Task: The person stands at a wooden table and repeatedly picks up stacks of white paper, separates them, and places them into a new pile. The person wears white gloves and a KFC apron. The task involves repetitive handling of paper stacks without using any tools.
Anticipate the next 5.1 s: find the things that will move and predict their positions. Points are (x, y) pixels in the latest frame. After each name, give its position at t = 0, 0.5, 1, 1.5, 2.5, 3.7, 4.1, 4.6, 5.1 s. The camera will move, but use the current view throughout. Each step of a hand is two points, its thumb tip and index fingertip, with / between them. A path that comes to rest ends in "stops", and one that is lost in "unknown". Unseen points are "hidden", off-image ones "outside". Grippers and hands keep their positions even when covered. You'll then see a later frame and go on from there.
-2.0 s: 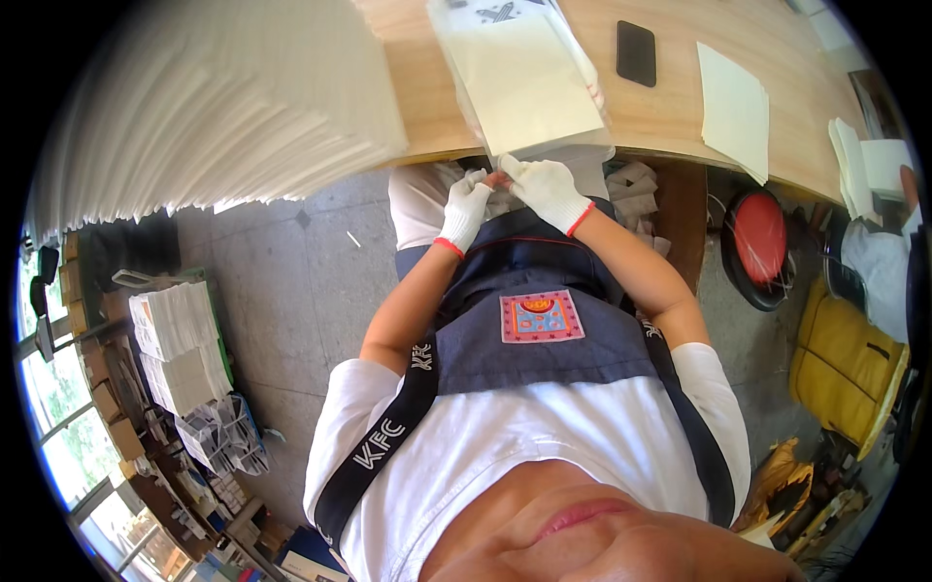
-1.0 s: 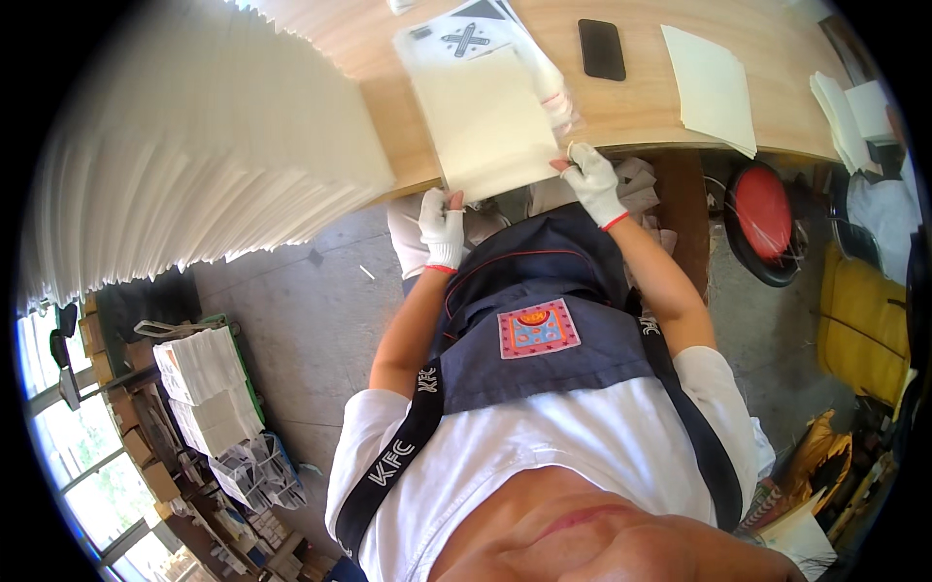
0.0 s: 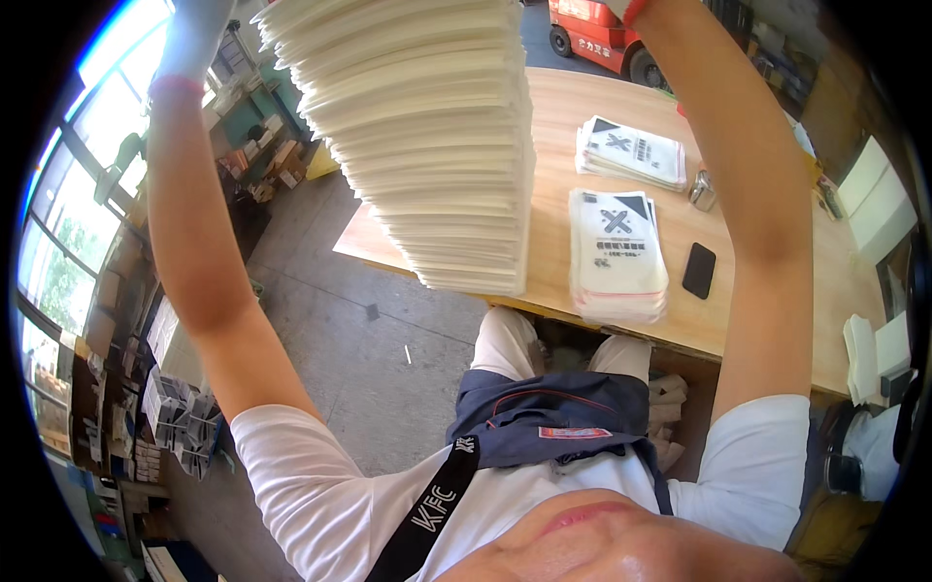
cream paper bundle: (761, 317) (761, 317) (762, 323) (757, 333) (649, 325) (619, 277) stops
clear printed plastic bag: (617, 252) (617, 252) (617, 252) (647, 249) (652, 242) (633, 259) (628, 264) (659, 266) (662, 253)
left hand: outside (375, 258)/(377, 240) (603, 315)/(608, 306) (584, 278)/(593, 269) (587, 279)/(599, 266) (571, 341)/(576, 344) (562, 341)/(562, 346) (567, 332)/(566, 330) (589, 317)/(583, 303)
right hand: outside (702, 269)/(694, 277) (740, 346)/(734, 349) (747, 384)/(750, 377) (670, 374)/(666, 367) (583, 349)/(590, 342) (717, 360)/(713, 361) (648, 341)/(653, 339) (644, 336)/(634, 335)

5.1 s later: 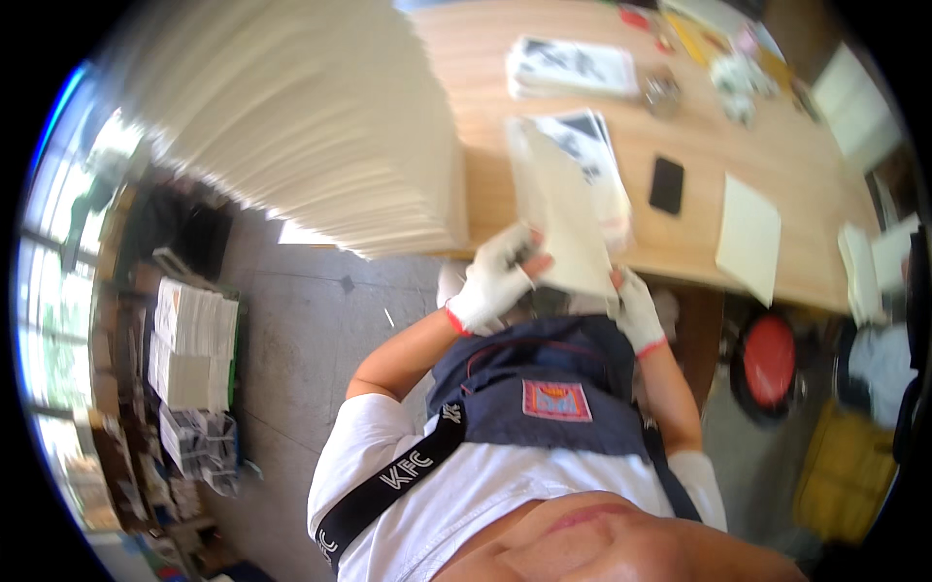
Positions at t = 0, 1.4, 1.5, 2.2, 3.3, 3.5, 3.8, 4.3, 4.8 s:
cream paper bundle: (750, 237) (750, 237) (750, 237) (750, 255) (621, 261) (612, 262) (603, 266) (591, 274) (586, 283)
clear printed plastic bag: (597, 178) (597, 178) (597, 178) (573, 184) (569, 183) (567, 183) (563, 195) (556, 212) (554, 224)
left hand: (538, 264)/(529, 249) (534, 283)/(541, 275) (541, 278)/(548, 269) (541, 221)/(551, 202) (537, 222)/(554, 212) (555, 233)/(548, 214) (563, 256)/(581, 252) (552, 276)/(569, 272) (543, 280)/(561, 276)
right hand: (615, 269)/(604, 268) (727, 271)/(721, 269) (727, 269)/(721, 267) (733, 313)/(736, 305) (647, 309)/(645, 303) (646, 315)/(641, 309) (641, 319)/(633, 312) (617, 334)/(612, 328) (610, 340)/(608, 337)

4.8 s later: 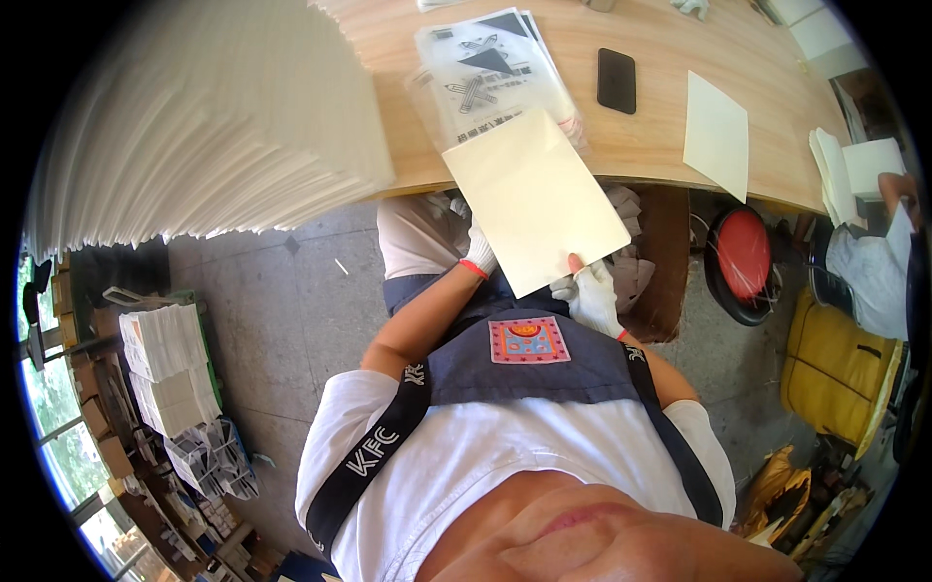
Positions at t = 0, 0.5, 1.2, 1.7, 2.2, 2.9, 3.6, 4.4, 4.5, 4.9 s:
cream paper bundle: (536, 201) (533, 167) (518, 127) (515, 131) (514, 131) (516, 90) hidden hidden hidden hidden
clear printed plastic bag: (488, 138) (525, 147) (514, 121) (513, 123) (510, 118) (512, 84) hidden hidden hidden hidden
cream paper bundle: (717, 134) (717, 134) (717, 134) (717, 134) (717, 134) (717, 134) (716, 134) (716, 134) (716, 131) (678, 135)
clear printed plastic bag: hidden hidden hidden hidden hidden (450, 104) (450, 104) (450, 104) (450, 104) (572, 78)
left hand: (488, 200)/(507, 191) (525, 222)/(528, 209) (477, 209)/(486, 218) (465, 222)/(468, 223) (469, 207)/(461, 206) (481, 202)/(452, 201) unknown
right hand: (574, 255)/(571, 251) (565, 237)/(561, 220) (495, 218)/(501, 209) (692, 214)/(690, 212) (565, 189)/(575, 187) (570, 167)/(557, 167) unknown

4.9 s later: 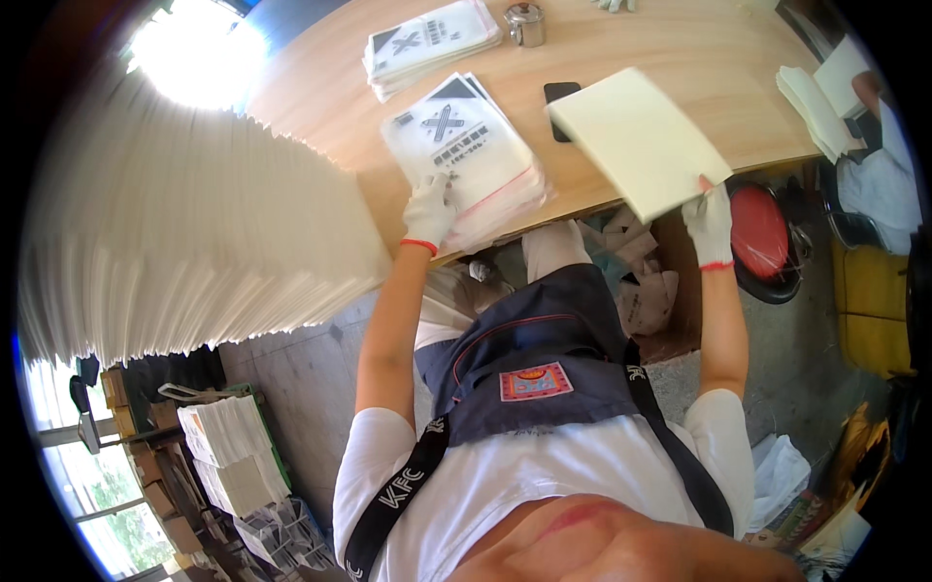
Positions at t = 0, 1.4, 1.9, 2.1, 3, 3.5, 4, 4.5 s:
cream paper bundle: (639, 143) (548, 221) (549, 233) (544, 236) (496, 182) (493, 178) (495, 189) (484, 202)
clear printed plastic bag: (466, 157) (388, 194) (396, 201) (392, 206) (446, 200) (424, 224) (445, 215) (439, 229)
left hand: (445, 202)/(446, 184) (465, 208)/(487, 185) (452, 229)/(477, 209) (443, 233)/(453, 227) (524, 263)/(528, 257) (478, 273)/(486, 272) (466, 281)/(467, 276) (459, 267)/(452, 270)
right hand: (697, 179)/(693, 166) (612, 248)/(605, 236) (611, 255)/(604, 242) (606, 255)/(598, 243) (556, 230)/(542, 225) (496, 276)/(495, 265) (670, 259)/(668, 255) (550, 229)/(561, 230)

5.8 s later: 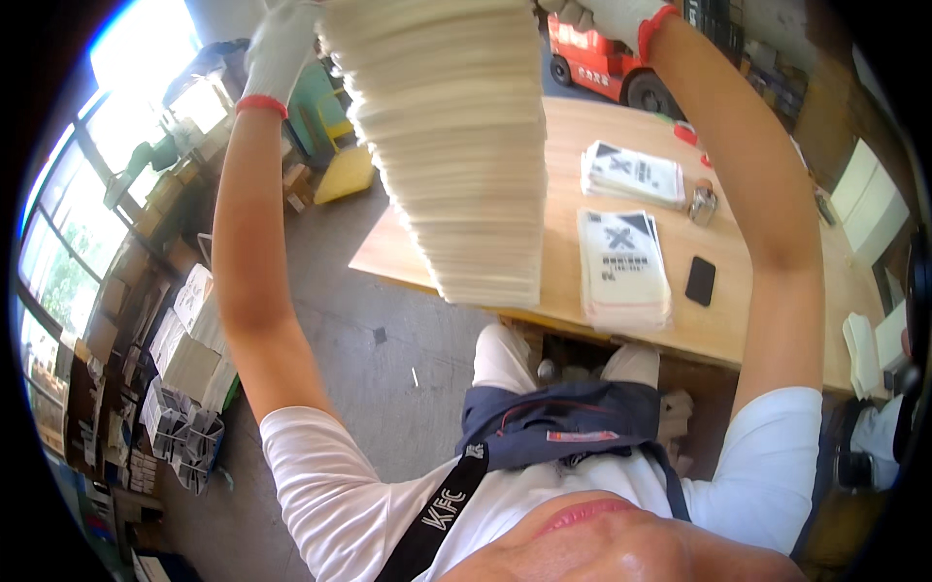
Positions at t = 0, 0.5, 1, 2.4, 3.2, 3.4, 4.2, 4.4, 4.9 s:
tall stack of bagged paper packs: (459, 145) (460, 210) (433, 200) (470, 125) (468, 107) (458, 109) (478, 94) (473, 62) (473, 62)
left hand: (302, 21)/(304, 4) (476, 291)/(459, 287) (471, 292)/(472, 279) (481, 181)/(463, 195) (471, 130)/(461, 140) (466, 126)/(456, 134) (470, 129)/(458, 127) (474, 148)/(474, 146) (551, 248)/(554, 240)
right hand: outside (680, 255)/(682, 260) (698, 330)/(701, 325) (703, 344)/(707, 343) (724, 389)/(743, 380) (734, 403)/(748, 407) (714, 406)/(728, 410) (711, 382)/(724, 389) (704, 358)/(716, 360)

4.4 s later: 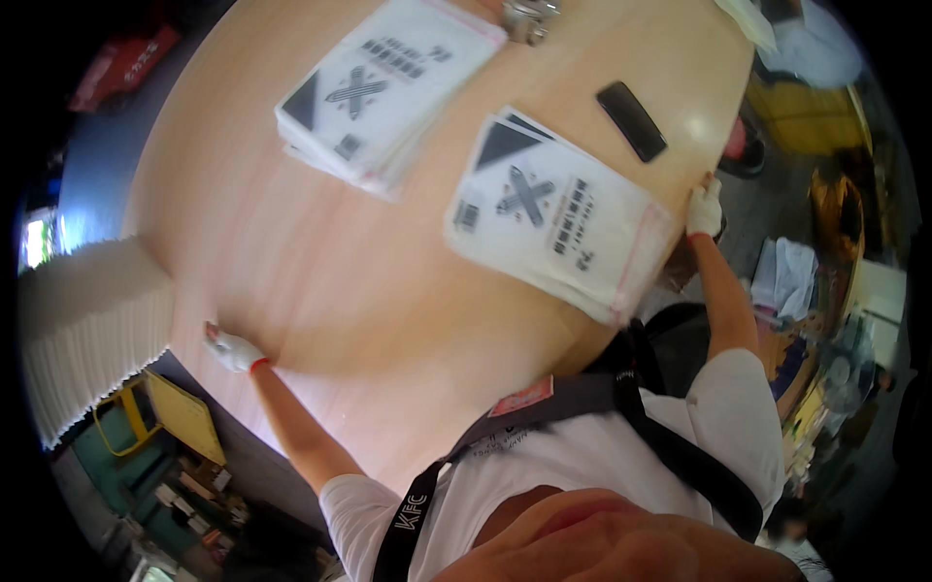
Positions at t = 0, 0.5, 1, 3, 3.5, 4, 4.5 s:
black round stool: (673, 342) (673, 342) hidden (713, 342) (700, 359) (691, 365) (690, 369)
left hand: (213, 331)/(206, 325) (455, 283)/(439, 270) (507, 252)/(476, 224) (522, 291)/(504, 265) (539, 283)/(524, 267) (524, 271)/(504, 247) (545, 322)/(532, 312)
right hand: (698, 185)/(708, 175) (690, 184)/(698, 174) (636, 199)/(640, 190) (661, 301)/(661, 286) (664, 346)/(680, 325) (663, 337)/(682, 325) (637, 430)/(634, 425)

